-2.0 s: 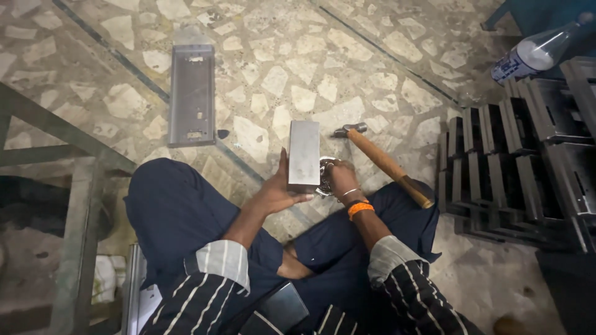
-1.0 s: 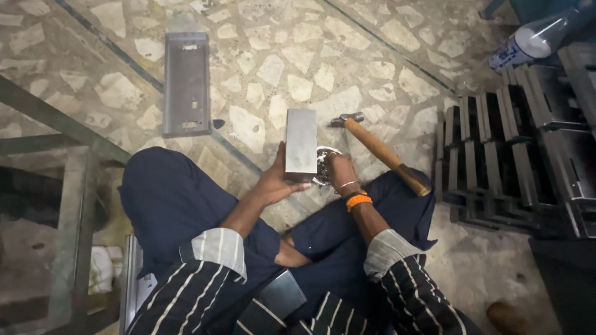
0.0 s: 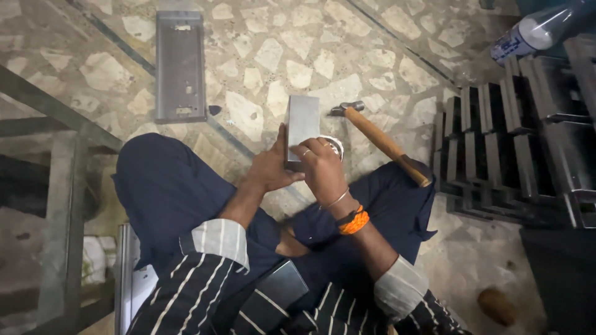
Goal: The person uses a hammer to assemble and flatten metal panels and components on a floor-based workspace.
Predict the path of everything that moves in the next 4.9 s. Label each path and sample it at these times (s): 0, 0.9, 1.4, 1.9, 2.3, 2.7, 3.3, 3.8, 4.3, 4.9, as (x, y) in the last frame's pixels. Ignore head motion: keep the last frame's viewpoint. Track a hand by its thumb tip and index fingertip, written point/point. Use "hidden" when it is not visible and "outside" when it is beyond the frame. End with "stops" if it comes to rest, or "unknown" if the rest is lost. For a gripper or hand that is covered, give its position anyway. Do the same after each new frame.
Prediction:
long silver metal panel with cutouts: (582, 79) (582, 79) (582, 79) (582, 79) (582, 79) outside (473, 64) (336, 47) (310, 86) (306, 91)
left hand: (302, 179)/(276, 121) (311, 177)/(277, 125) (309, 179)/(278, 125) (268, 152)/(265, 128) (435, 163)/(435, 161) (492, 190)/(487, 178) (423, 138)/(428, 127) (313, 58)/(313, 46) (302, 116)/(289, 95) (299, 119)/(288, 100)
right hand: (294, 164)/(291, 150) (326, 156)/(329, 150) (319, 158)/(318, 138) (344, 158)/(346, 150) (566, 181)/(592, 157) (568, 178)/outside (500, 167)/(510, 143) (371, 120)/(365, 102) (325, 158)/(330, 139) (323, 158)/(328, 140)

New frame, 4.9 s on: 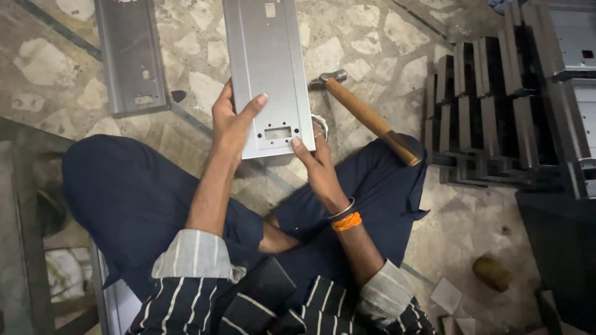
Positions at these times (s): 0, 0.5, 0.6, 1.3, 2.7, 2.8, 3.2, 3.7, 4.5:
wooden-handled hammer: (365, 114) (365, 114) (365, 114) (365, 114) (373, 59) (370, 83) (329, 137) (326, 149) (503, 126)
right hand: (296, 140)/(301, 119) (298, 139)/(300, 118) (298, 139)/(301, 118) (298, 139)/(300, 119) (368, 85)/(386, 69) (360, 117)/(375, 107) (330, 181)/(348, 163) (321, 189)/(339, 173) (386, 158)/(408, 144)

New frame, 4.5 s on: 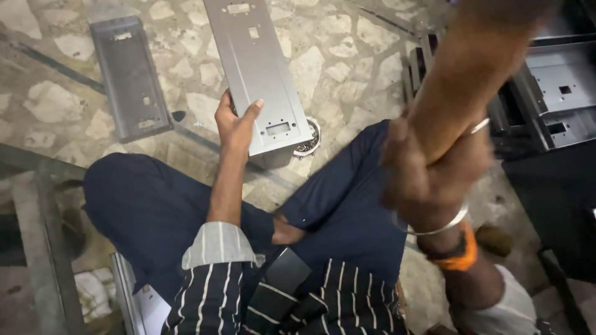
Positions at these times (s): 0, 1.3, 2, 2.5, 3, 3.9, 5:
wooden-handled hammer: (461, 88) (333, 142) (355, 107) (387, 81) stops
long silver metal panel with cutouts: (257, 70) (260, 73) (260, 78) (247, 67) (169, 38) (191, 108) (205, 132)
left hand: (260, 103)/(244, 84) (263, 105)/(246, 87) (262, 106)/(248, 91) (251, 102)/(243, 91) (171, 93)/(232, 74) (166, 87)/(185, 50) (212, 122)/(242, 119)
right hand: (372, 128)/(388, 115) (334, 166)/(341, 156) (343, 112)/(342, 97) (285, 103)/(280, 103) (311, 73)/(313, 36) (320, 120)/(315, 79) (308, 137)/(308, 131)

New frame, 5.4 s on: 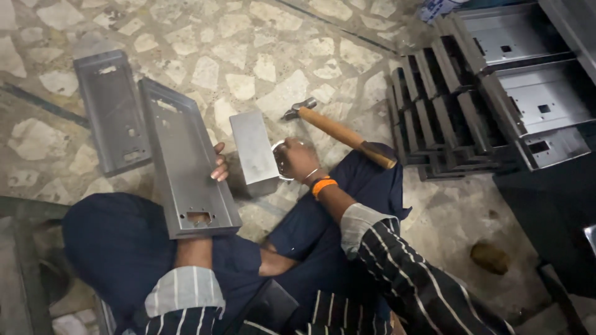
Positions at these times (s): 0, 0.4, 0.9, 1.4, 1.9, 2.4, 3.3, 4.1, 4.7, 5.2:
long silver metal panel with cutouts: (186, 158) (183, 156) (186, 154) (183, 153) (185, 153) (187, 156) (184, 154) (186, 159) (191, 124) (173, 127)
left hand: (187, 150)/(222, 145) (186, 148)/(220, 141) (186, 151)/(219, 143) (180, 151)/(216, 142) (189, 146)/(219, 142) (191, 152)/(219, 142) (189, 147)/(219, 139) (194, 150)/(219, 142) (171, 131)/(195, 126) (184, 139)/(212, 125)
right hand: (281, 163)/(278, 155) (286, 159)/(284, 147) (281, 155)/(282, 149) (282, 149)/(285, 144) (295, 139)/(290, 138) (251, 177)/(253, 174) (269, 172)/(260, 161) (272, 174)/(269, 154) (231, 212)/(230, 174) (285, 133)/(303, 91)

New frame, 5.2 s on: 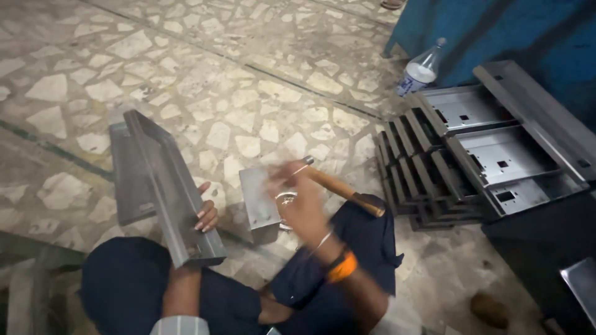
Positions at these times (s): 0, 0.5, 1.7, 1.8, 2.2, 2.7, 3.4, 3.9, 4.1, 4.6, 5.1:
wooden-handled hammer: (337, 187) (337, 187) (337, 187) (337, 187) (337, 187) (337, 187) (337, 187) (337, 187) (337, 187) (337, 187) (327, 193)
long silver metal panel with cutouts: (172, 189) (169, 208) (166, 211) (166, 205) (195, 159) (229, 172) (224, 175) (226, 177) (229, 176) (228, 180) (228, 184)
left hand: (181, 200)/(208, 186) (179, 203)/(205, 190) (178, 214)/(199, 200) (176, 215)/(196, 199) (187, 173)/(197, 170) (227, 189)/(216, 174) (225, 199)/(208, 177) (227, 199)/(211, 178) (228, 196)/(213, 175) (228, 201)/(213, 178) (226, 204)/(210, 183)
right hand: (268, 191)/(282, 157) (347, 143)/(362, 124) unknown

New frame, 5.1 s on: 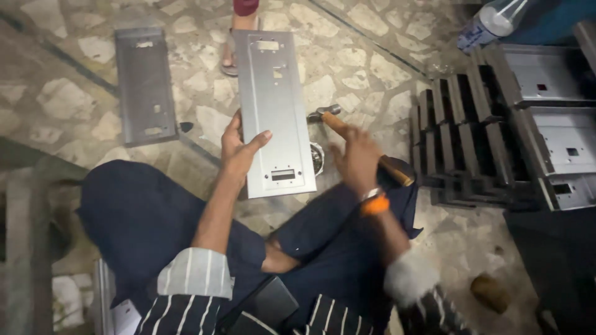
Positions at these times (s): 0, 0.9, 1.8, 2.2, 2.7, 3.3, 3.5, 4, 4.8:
wooden-handled hammer: (361, 144) (314, 195) (312, 197) (310, 201) (322, 189) (326, 174) (505, 159) (463, 152) (311, 195)
right hand: (333, 148)/(344, 133) (319, 227)/(333, 207) (317, 224)/(331, 204) (314, 229)/(326, 202) (319, 221)/(332, 203) (330, 207)/(344, 190) (416, 190)/(441, 163) (383, 187)/(396, 168) (324, 214)/(333, 196)

